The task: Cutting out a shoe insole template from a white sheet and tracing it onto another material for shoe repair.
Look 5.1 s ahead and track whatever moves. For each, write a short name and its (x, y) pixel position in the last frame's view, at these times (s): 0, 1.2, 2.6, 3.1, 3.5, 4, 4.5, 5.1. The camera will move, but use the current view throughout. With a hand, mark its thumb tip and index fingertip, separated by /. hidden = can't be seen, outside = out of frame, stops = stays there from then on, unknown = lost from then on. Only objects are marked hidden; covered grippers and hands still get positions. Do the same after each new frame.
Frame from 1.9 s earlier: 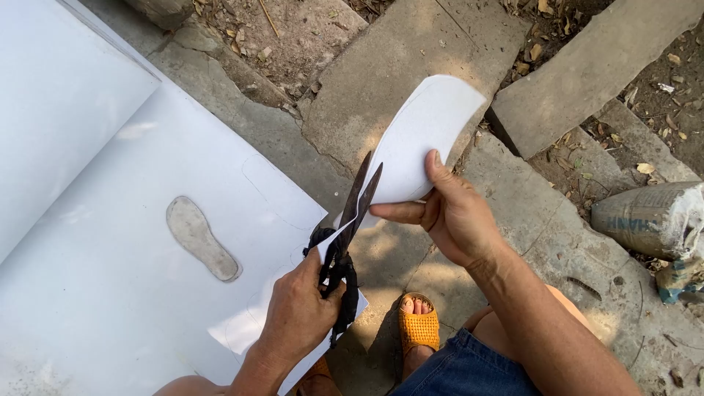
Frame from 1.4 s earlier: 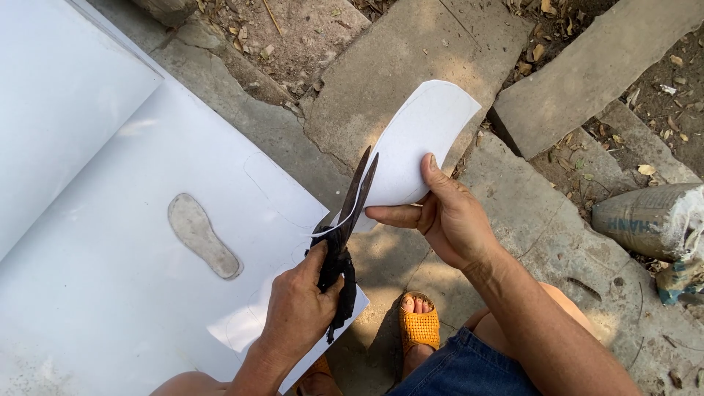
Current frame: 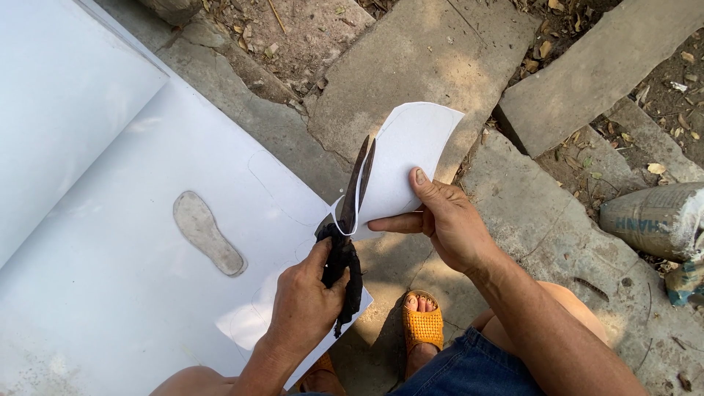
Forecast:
large scissors with black wrapped handles: (345, 227) (340, 226) (355, 231) (354, 230) (354, 231) (356, 233) (358, 237) (361, 240)
white sheet piece with traced insole outline: (403, 163) (387, 198) (398, 223) (399, 222) (403, 223) (416, 227) (428, 227) (430, 227)
left hand: (346, 271)/(340, 243) (344, 268)/(335, 245) (353, 277)/(349, 249) (350, 277)/(342, 254) (350, 275)/(346, 254) (354, 273)/(347, 259) (350, 279)/(349, 252) (353, 287)/(349, 256)
right hand: (413, 172)/(379, 189) (400, 191)/(376, 218) (417, 174)/(399, 177) (417, 173)/(401, 176) (411, 182)/(394, 183) (412, 189)/(394, 193) (416, 191)/(401, 200) (412, 198)/(400, 209)

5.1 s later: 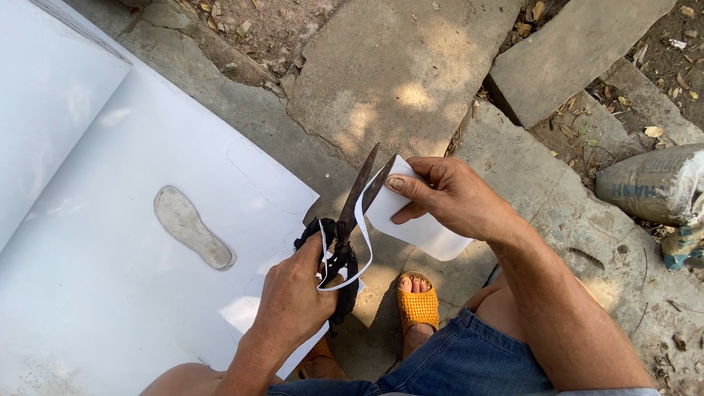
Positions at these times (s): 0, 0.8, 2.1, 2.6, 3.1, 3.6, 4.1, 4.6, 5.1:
large scissors with black wrapped handles: (344, 229) (350, 232) (341, 228) (291, 210) (314, 210) (321, 206) (324, 205) (328, 206) (333, 207)
white sheet piece with traced insole outline: (412, 212) (420, 213) (393, 197) (337, 111) (452, 118) (461, 142) (467, 142) (471, 132) (486, 114)
left hand: (338, 277)/(332, 246) (339, 283)/(335, 258) (330, 274)/(329, 246) (320, 259)/(324, 240) (325, 256)/(320, 239) (345, 247)/(329, 222) (342, 246)/(332, 228) (342, 246)/(331, 219) (336, 254)/(332, 226)
right hand: (392, 183)/(381, 194) (393, 192)/(385, 200) (401, 171)/(403, 153) (348, 186)/(314, 186) (369, 175)/(357, 180) (369, 185)/(360, 187) (372, 181)/(366, 173) (378, 177)/(371, 176) (391, 170)/(387, 151)

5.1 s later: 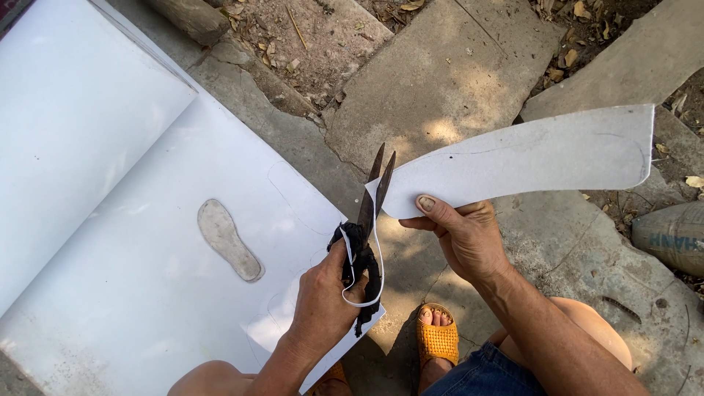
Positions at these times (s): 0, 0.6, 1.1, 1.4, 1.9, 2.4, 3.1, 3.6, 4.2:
white sheet piece with traced insole outline: (515, 157) (512, 152) (516, 140) (517, 136) (499, 147) (492, 139) (480, 142) (469, 149) (426, 136)
left hand: (364, 275)/(362, 249) (366, 285)/(360, 247) (369, 280)/(363, 249) (365, 276)/(362, 252) (371, 283)/(361, 252) (363, 287)/(360, 251) (368, 288)/(363, 259) (373, 281)/(365, 256) (368, 269)/(359, 263)
right hand: (422, 201)/(419, 184) (422, 207)/(420, 193) (429, 205)/(423, 185) (432, 202)/(426, 191) (421, 216)/(414, 203) (425, 214)/(418, 196) (426, 211)/(415, 195) (419, 220)/(408, 203) (439, 184)/(433, 187)

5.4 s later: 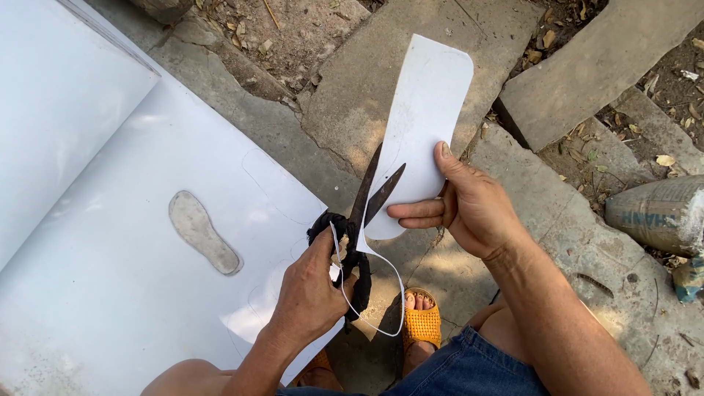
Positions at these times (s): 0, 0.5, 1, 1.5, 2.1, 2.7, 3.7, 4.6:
white sheet piece with traced insole outline: (418, 132) (418, 132) (423, 130) (416, 136) (410, 139) (411, 139) (405, 151) (401, 156)
left hand: (357, 268)/(347, 228) (353, 271)/(347, 243) (350, 273)/(344, 243) (350, 273)/(347, 238) (350, 275)/(345, 251) (349, 274)/(346, 247) (342, 268)/(340, 231) (346, 270)/(341, 231)
right hand: (440, 149)/(408, 159) (440, 147)/(410, 162) (447, 146)/(412, 159) (439, 148)/(404, 183) (435, 154)/(397, 178) (432, 157)/(394, 174) (408, 182)/(394, 174) (425, 164)/(390, 173)

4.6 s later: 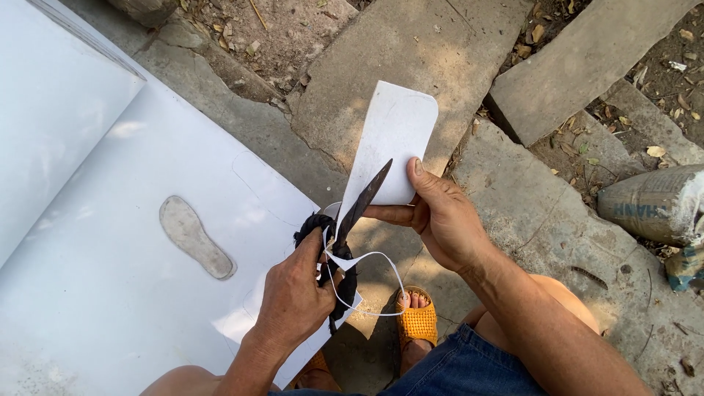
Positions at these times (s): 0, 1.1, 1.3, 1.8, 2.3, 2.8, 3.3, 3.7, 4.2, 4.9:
large scissors with black wrapped handles: (336, 242) (336, 237) (336, 237) (335, 239) (335, 239) (334, 240) (335, 238) (336, 235) (338, 231) (340, 225)
white sheet piece with traced insole outline: (387, 156) (386, 158) (384, 158) (384, 168) (382, 170) (378, 172) (380, 172) (374, 179) (368, 186) (364, 190)
left hand: (336, 272)/(330, 233) (338, 274)/(338, 244) (344, 270)/(334, 239) (336, 270)/(328, 234) (328, 275)/(328, 250) (330, 273)/(337, 248) (335, 269)/(333, 246) (338, 267)/(334, 236) stops
right hand: (412, 164)/(377, 174) (409, 175)/(376, 175) (408, 174)/(375, 173) (425, 154)/(397, 162) (416, 162)/(388, 170) (409, 168)/(379, 177) (409, 169)/(382, 179) (399, 176)/(370, 186) (387, 187)/(359, 197) (381, 192)/(358, 200)

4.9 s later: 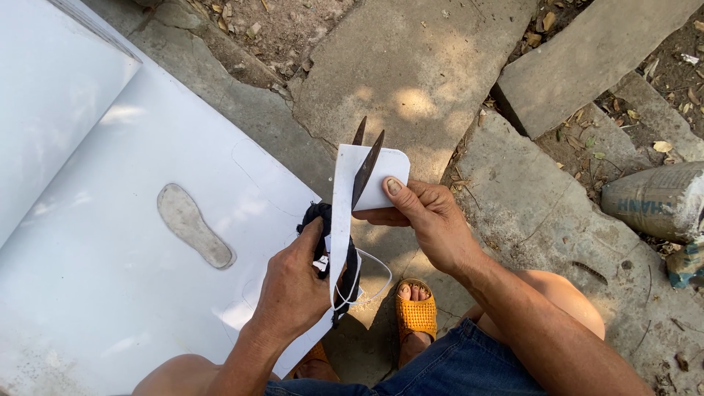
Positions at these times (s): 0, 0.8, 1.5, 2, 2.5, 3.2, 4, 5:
large scissors with black wrapped handles: (343, 218) (344, 218) (344, 220) (344, 222) (345, 224) (349, 230) (352, 238) (351, 244)
white sheet piece with traced insole outline: (370, 183) (369, 186) (376, 195) (385, 195) (395, 192) (407, 193) (409, 206) (408, 217)
left hand: (347, 259)/(339, 230) (343, 258)/(337, 226) (334, 272)/(323, 225) (335, 270)/(326, 227) (337, 272)/(329, 233) (335, 279)/(333, 238) (334, 284)/(332, 242) (323, 289)/(333, 247)
right hand: (387, 185)/(362, 193) (388, 182)/(363, 195) (391, 190)/(373, 200) (402, 185)/(385, 196) (407, 184)/(398, 200) (417, 185)/(439, 206) (415, 201)/(439, 217) (414, 217)/(440, 222)

